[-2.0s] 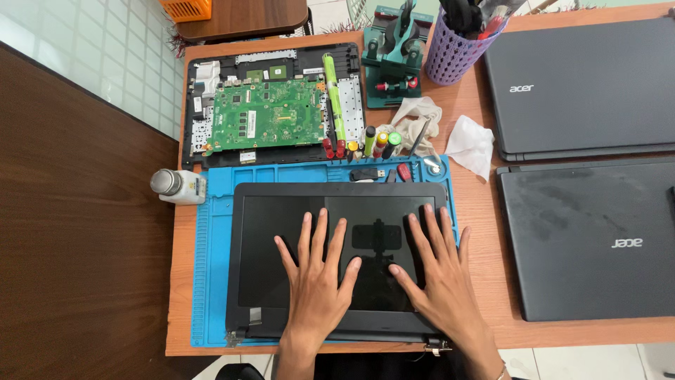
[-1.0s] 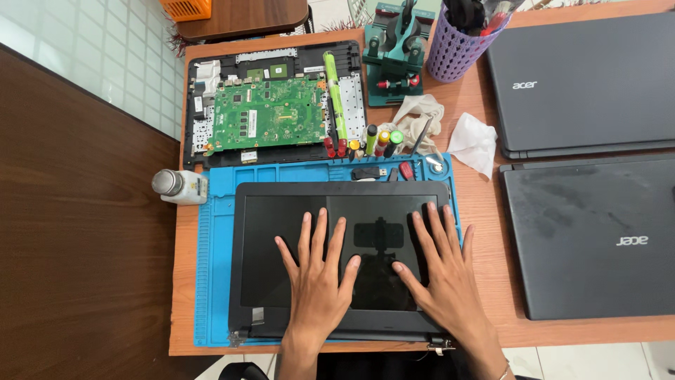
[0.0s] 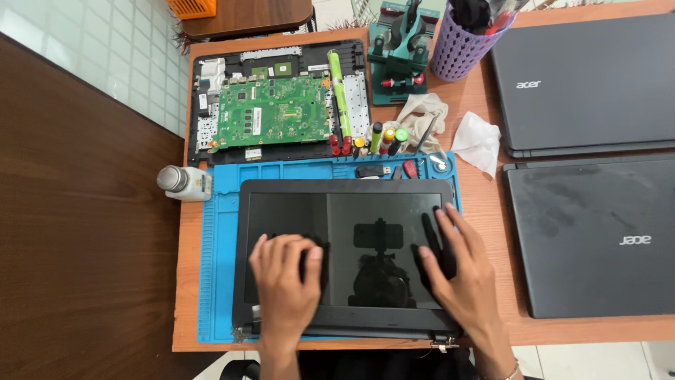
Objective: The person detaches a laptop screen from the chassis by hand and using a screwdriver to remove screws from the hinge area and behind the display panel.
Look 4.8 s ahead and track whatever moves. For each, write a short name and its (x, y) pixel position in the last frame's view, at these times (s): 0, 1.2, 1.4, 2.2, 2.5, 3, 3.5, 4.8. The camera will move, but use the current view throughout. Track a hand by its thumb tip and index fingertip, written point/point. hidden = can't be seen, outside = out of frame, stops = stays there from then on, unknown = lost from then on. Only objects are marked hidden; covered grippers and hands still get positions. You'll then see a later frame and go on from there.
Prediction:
black ASUS laptop screen assembly: (346, 256) (350, 254) (353, 250) (356, 254) (353, 253) (335, 215) (336, 165) (346, 153)
left hand: (314, 247)/(311, 241) (245, 254)/(239, 240) (250, 255)/(243, 239) (253, 254)/(246, 244) (250, 252)/(242, 248) (207, 232)/(209, 223) (187, 184)/(187, 182) (212, 161)/(206, 160)
right hand: (423, 249)/(442, 211) (450, 243)/(454, 221) (454, 235)/(457, 214) (459, 239)/(463, 222) (456, 237)/(458, 223) (469, 206)/(474, 170) (475, 186)/(515, 121) (483, 153)/(514, 126)

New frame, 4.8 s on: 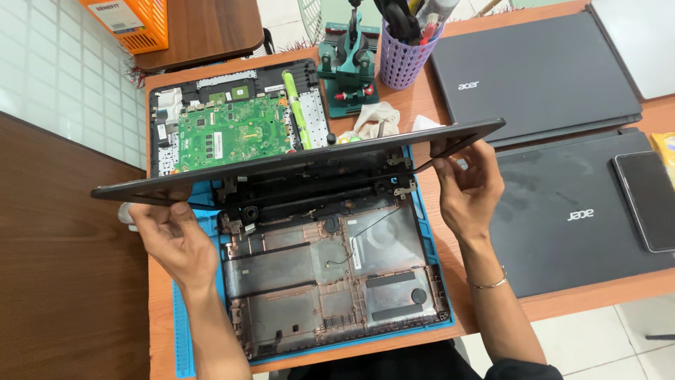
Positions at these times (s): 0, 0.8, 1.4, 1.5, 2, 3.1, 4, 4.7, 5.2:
black ASUS laptop screen assembly: (308, 175) (305, 174) (301, 163) (298, 160) (304, 171) (315, 158) (320, 148) (318, 147) (312, 145)
left hand: (177, 199)/(172, 198) (175, 201)/(168, 202) (170, 197)/(166, 200) (170, 196)/(165, 197) (171, 200)/(165, 202) (178, 191)/(172, 181) (195, 191)/(185, 183) (200, 190)/(190, 183) (201, 192)/(189, 185)
right hand: (436, 160)/(458, 133) (433, 161)/(452, 134) (429, 155)/(442, 129) (428, 153)/(440, 127) (433, 159)/(443, 142) (429, 151)/(443, 137) (421, 156)/(439, 141) (421, 154)/(435, 141) (419, 156)/(429, 145)

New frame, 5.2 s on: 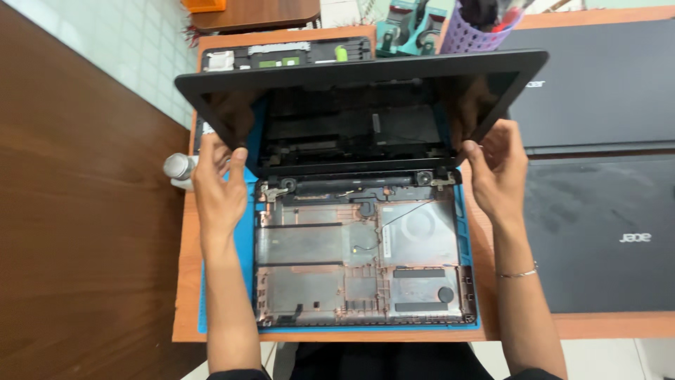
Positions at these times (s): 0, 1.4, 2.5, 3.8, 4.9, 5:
black ASUS laptop screen assembly: (359, 116) (365, 115) (371, 116) stops
left hand: (245, 148)/(234, 140) (270, 185)/(243, 140) (273, 187)/(239, 143) (267, 186)/(254, 171) (285, 202)/(282, 195) (286, 204)/(281, 196)
right hand: (466, 142)/(479, 132) (446, 155)/(468, 123) (448, 157)/(471, 133) stops

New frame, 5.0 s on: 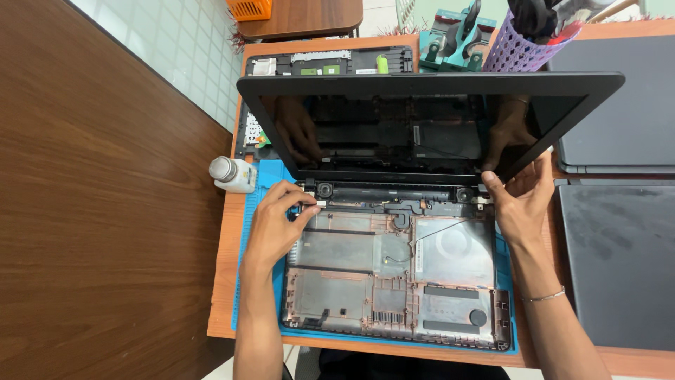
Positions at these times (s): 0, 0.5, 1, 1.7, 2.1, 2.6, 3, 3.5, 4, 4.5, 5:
black ASUS laptop screen assembly: (407, 130) (407, 130) (409, 131) (406, 130) (397, 126) (391, 128) (395, 126) (396, 125) (395, 132) (401, 116) (393, 225)
left hand: (317, 210)/(312, 202) (319, 214)/(314, 204) (296, 193)/(286, 193) (304, 190)/(291, 199) (304, 191)/(290, 197) (362, 207)/(349, 215) (425, 225)/(420, 217) (275, 170)/(274, 155) (288, 169)/(285, 160) (276, 174)/(269, 161) (277, 264)/(272, 251)
right hand: (481, 172)/(511, 147) (482, 173)/(512, 147) (479, 172)/(511, 148) (479, 174)/(515, 141) (485, 175)/(513, 135) (483, 177)/(504, 147) (486, 180)/(507, 144) (480, 176)/(504, 142) (476, 177)/(506, 145) (500, 183)/(531, 137) (499, 286)/(502, 249)

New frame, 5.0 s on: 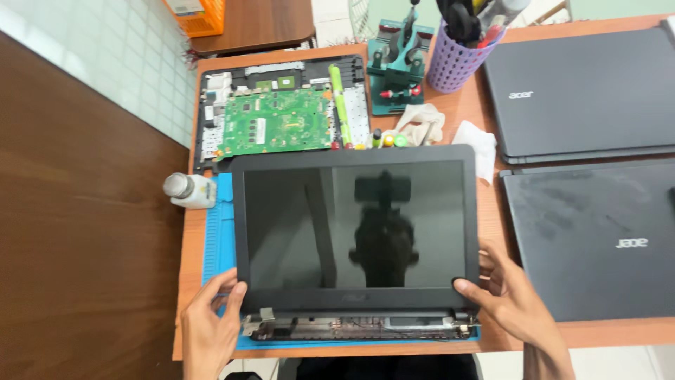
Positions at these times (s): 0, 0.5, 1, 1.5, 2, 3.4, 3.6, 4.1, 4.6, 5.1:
black ASUS laptop screen assembly: (354, 232) (353, 256) (355, 261) (353, 261) (377, 260) (385, 256) stops
lime-green screwdriver with black cap: (377, 140) (377, 140) (377, 140) (377, 140) (377, 140) (377, 140) (377, 140) (369, 151) (354, 149) (268, 181)
left hand: (242, 283)/(236, 270) (242, 299)/(236, 287) (248, 299)/(241, 293) (246, 270)/(242, 266) (268, 266)/(262, 264) (372, 149)/(374, 120) (374, 150)/(373, 138) (369, 146)/(374, 135) (348, 140)/(345, 126) (242, 173)/(235, 165)
right hand: (457, 283)/(459, 246) (449, 294)/(468, 287) (446, 298)/(472, 298) (448, 272)/(465, 265) (470, 258)/(480, 256) (409, 197)/(410, 170) (411, 196)/(413, 168) (413, 197)/(414, 171) (409, 199)/(406, 174) (380, 220)/(379, 189)

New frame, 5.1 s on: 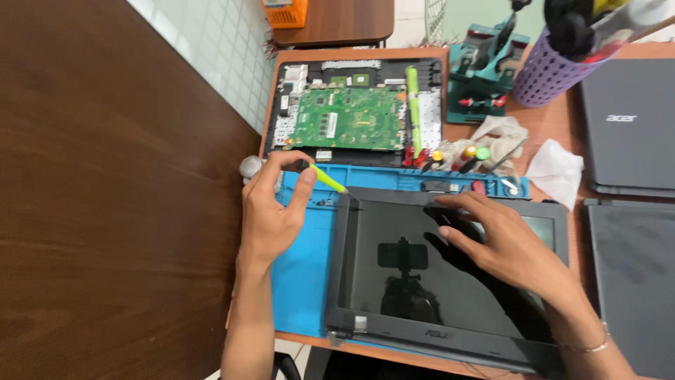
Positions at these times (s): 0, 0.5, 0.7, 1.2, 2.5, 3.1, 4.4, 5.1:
lime-green screwdriver with black cap: (327, 179) (270, 190) (270, 188) (272, 189) (275, 198) (276, 199) (253, 193) (270, 187)
left hand: (310, 170)/(304, 160) (247, 178)/(245, 172) (248, 180)/(246, 173) (250, 178)/(248, 174) (239, 186)/(245, 181) (240, 189)/(246, 183) (223, 184)/(219, 180) (243, 181)/(240, 175)
right hand: (442, 232)/(440, 200) (380, 238)/(378, 209) (357, 231)/(355, 205) (342, 230)/(339, 203) (313, 225)/(321, 218) (315, 226)/(321, 217) (305, 199)/(299, 196) (321, 180)/(314, 175)

